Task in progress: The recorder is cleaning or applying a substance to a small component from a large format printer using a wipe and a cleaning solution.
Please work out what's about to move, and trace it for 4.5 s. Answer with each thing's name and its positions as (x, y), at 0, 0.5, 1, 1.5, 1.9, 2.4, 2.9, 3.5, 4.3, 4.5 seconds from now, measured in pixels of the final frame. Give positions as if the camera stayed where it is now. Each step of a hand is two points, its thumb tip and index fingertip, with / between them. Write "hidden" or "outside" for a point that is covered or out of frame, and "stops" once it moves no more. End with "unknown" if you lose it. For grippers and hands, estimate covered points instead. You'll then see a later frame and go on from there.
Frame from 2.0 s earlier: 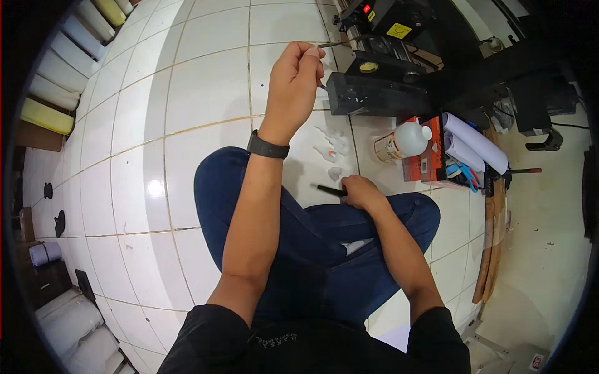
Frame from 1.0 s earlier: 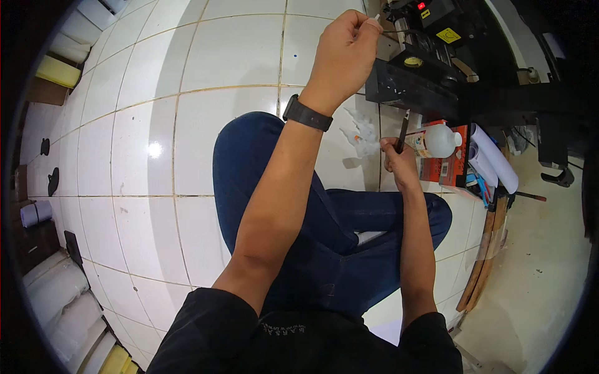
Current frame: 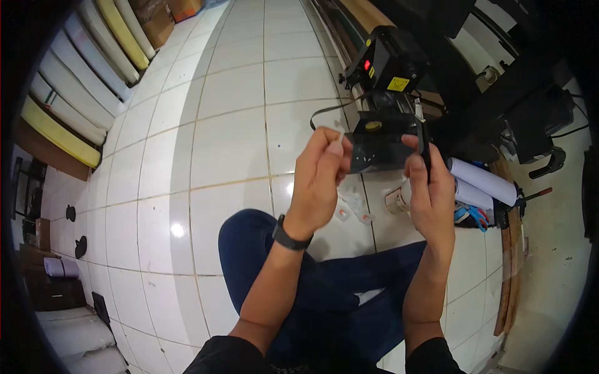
black utility knife: (423, 140) (405, 166) (393, 171) (372, 171) (374, 176) (403, 182) (397, 180) stops
small translucent nozzle bottle: (337, 143) (359, 166) (345, 172) (327, 174) (340, 183) (350, 179) (348, 183) stops
left hand: (336, 140)/(347, 150) (360, 168)/(367, 171) (367, 178)/(360, 164) (356, 163)/(350, 151) (371, 181)/(367, 162) (365, 175)/(373, 166) (371, 177)/(362, 176) (375, 175)/(368, 168) stops
right hand: (415, 156)/(407, 142) (404, 181)/(406, 171) (394, 183)/(418, 146) (410, 181)/(419, 170) (377, 196)/(392, 160) (400, 193)/(415, 171) stops

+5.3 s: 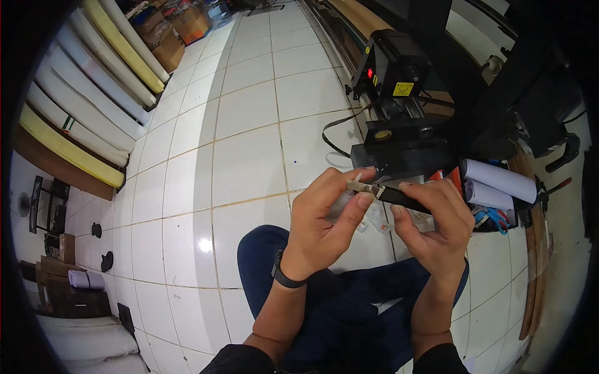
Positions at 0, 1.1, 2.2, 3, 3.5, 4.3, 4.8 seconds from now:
left hand: (369, 193)/(367, 178) (365, 191)/(362, 185) (359, 197)/(353, 189) (358, 193)/(357, 179) (361, 194)/(362, 170) (360, 192)/(361, 180) (363, 193)/(360, 181)

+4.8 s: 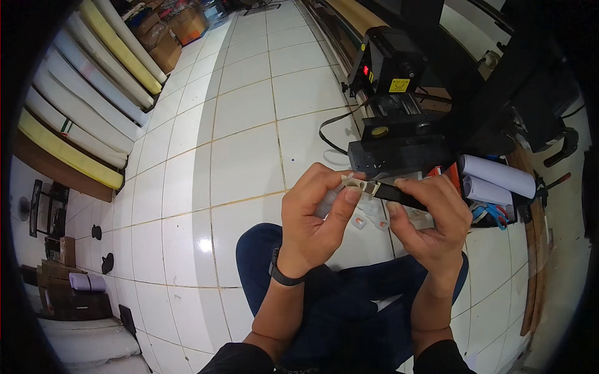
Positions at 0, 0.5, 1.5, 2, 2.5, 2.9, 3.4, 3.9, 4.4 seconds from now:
left hand: (358, 189)/(356, 177) (361, 188)/(356, 176) (350, 186)/(342, 184) (351, 188)/(350, 176) (356, 192)/(344, 188) (346, 191)/(347, 179) (355, 196)/(346, 188) (358, 196)/(347, 188) (352, 198)/(349, 193)

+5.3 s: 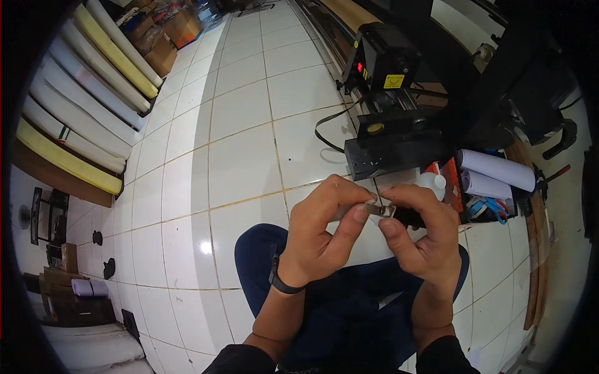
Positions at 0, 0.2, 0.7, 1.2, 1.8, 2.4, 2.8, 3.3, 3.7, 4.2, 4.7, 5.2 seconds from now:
black utility knife: (397, 214) (398, 216) (378, 221) (408, 197) (424, 211) (393, 225) (392, 227) (395, 227) (391, 227) (408, 204) (465, 169) (495, 189)
small translucent nozzle bottle: (342, 213) (339, 217) (335, 222) (337, 218) (343, 221) (344, 223) (344, 222) (345, 222) (343, 225) (343, 222) (325, 234) (289, 208)
left hand: (360, 205)/(365, 195) (362, 211)/(366, 202) (374, 226)/(362, 211) (384, 243)/(355, 214) (368, 245)/(355, 220) (368, 235)/(362, 214) unknown
right hand: (379, 224)/(385, 191) (379, 225)/(383, 194) (375, 230)/(370, 203) (388, 207)/(395, 173) (405, 214)/(416, 160) (379, 235)/(373, 211) (378, 236)/(373, 211) (378, 236)/(373, 209) (376, 235)/(371, 211) (390, 207)/(395, 177) (453, 160)/(456, 154) (484, 185)/(485, 185)

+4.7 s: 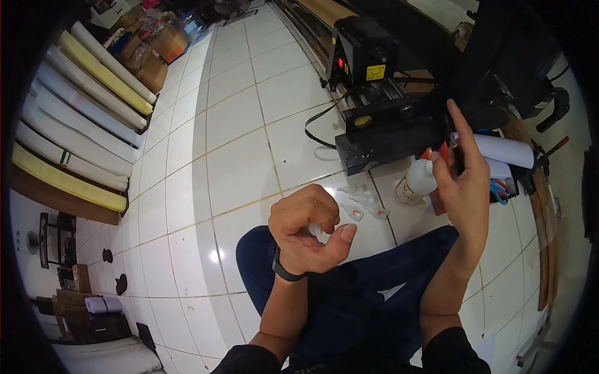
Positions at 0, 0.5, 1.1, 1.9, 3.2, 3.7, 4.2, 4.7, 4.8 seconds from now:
black utility knife: (456, 151) (493, 170) (488, 204) (465, 176) hidden hidden hidden hidden hidden
small translucent nozzle bottle: (315, 229) (279, 207) (277, 195) (255, 191) (265, 183) (286, 187) (313, 184) (299, 192) (310, 188)
left hand: (349, 225)/(326, 232) (305, 191)/(290, 204) (296, 176)/(288, 191) (269, 171)/(270, 187) (278, 166)/(267, 169) (297, 175)/(314, 166) (329, 175)/(319, 167) (315, 178)/(320, 176) (320, 178)/(326, 176)
right hand: (442, 144)/(445, 137) (481, 167)/(483, 167) (481, 215)/(489, 201) (468, 182)/(468, 175) (465, 163)/(468, 162) (464, 166)/(465, 164) (463, 164)/(464, 163) (469, 171)/(470, 169) (472, 171)/(475, 168)

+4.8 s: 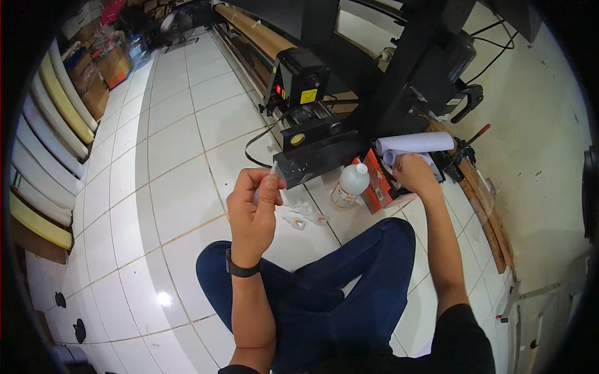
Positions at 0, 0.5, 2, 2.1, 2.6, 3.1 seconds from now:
small translucent nozzle bottle: (261, 189) (317, 214) (312, 217) (312, 218) (309, 214) (297, 213)
small orange cap: hidden (342, 195) (344, 200) (345, 201) (340, 198) (314, 204)
left hand: (270, 178)/(272, 178) (335, 208)/(333, 203) (332, 213)/(330, 207) (332, 214)/(330, 207) (327, 207)/(324, 204) (338, 220)/(306, 209)
right hand: (394, 167)/(396, 164) (345, 197)/(340, 190) (349, 201)/(343, 191) (349, 200)/(344, 191) (345, 200)/(343, 190) (323, 208)/(323, 198)

